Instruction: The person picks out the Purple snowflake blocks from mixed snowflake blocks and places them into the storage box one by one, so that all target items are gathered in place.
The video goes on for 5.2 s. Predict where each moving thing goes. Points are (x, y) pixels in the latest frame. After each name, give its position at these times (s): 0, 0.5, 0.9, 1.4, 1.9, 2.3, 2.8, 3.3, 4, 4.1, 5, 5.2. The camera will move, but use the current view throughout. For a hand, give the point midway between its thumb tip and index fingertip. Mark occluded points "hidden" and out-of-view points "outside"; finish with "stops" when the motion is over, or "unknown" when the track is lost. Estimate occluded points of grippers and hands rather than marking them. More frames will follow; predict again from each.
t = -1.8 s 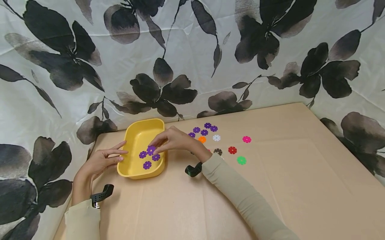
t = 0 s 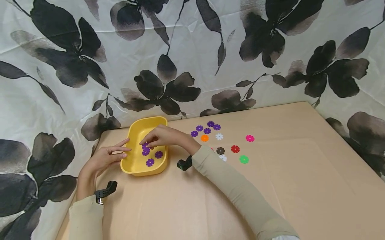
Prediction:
purple snowflake block: (145, 146) (148, 145) (151, 144) (154, 144) stops
right hand: (143, 147) (146, 150) (149, 146) (189, 128) (215, 126) (217, 127) (216, 128) stops

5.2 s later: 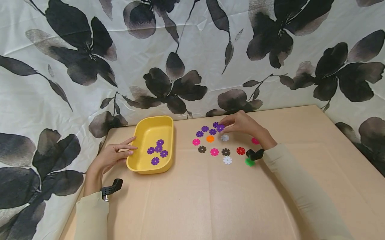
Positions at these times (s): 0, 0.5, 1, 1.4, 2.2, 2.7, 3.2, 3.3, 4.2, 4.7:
purple snowflake block: (220, 127) (218, 129) (215, 130) (213, 133) (211, 133) (207, 131) (203, 131) (202, 132) (193, 134) (188, 132)
right hand: (220, 130) (218, 131) (215, 132) (213, 134) (210, 134) (206, 133) (203, 134) (202, 134) (193, 136) (188, 135)

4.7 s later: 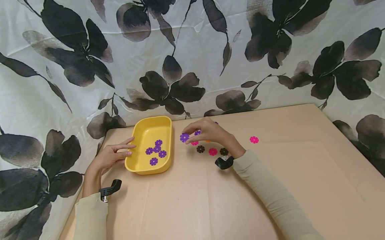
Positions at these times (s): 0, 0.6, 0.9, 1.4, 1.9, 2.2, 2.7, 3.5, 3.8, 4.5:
purple snowflake block: (184, 137) (174, 142) (168, 143) (160, 143) (153, 142) (148, 143) (147, 141) stops
right hand: (184, 140) (173, 144) (166, 145) (158, 144) (151, 144) (146, 144) (145, 142) stops

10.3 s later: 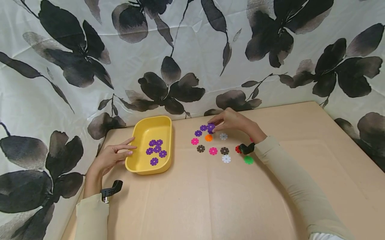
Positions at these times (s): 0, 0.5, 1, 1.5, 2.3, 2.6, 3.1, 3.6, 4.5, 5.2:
purple snowflake block: (211, 127) (209, 128) (207, 129) (203, 130) (197, 133) (195, 134) (191, 135) (187, 137) (181, 141) (175, 143)
right hand: (211, 128) (209, 129) (206, 131) (203, 132) (196, 135) (194, 137) (190, 137) (187, 139) (180, 144) (174, 145)

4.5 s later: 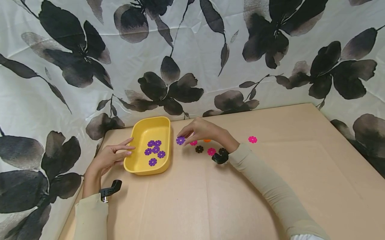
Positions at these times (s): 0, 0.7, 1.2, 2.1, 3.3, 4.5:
purple snowflake block: (180, 140) (175, 142) (173, 143) (168, 145) (159, 148) (147, 149)
right hand: (180, 143) (173, 145) (171, 146) (166, 148) (157, 150) (145, 152)

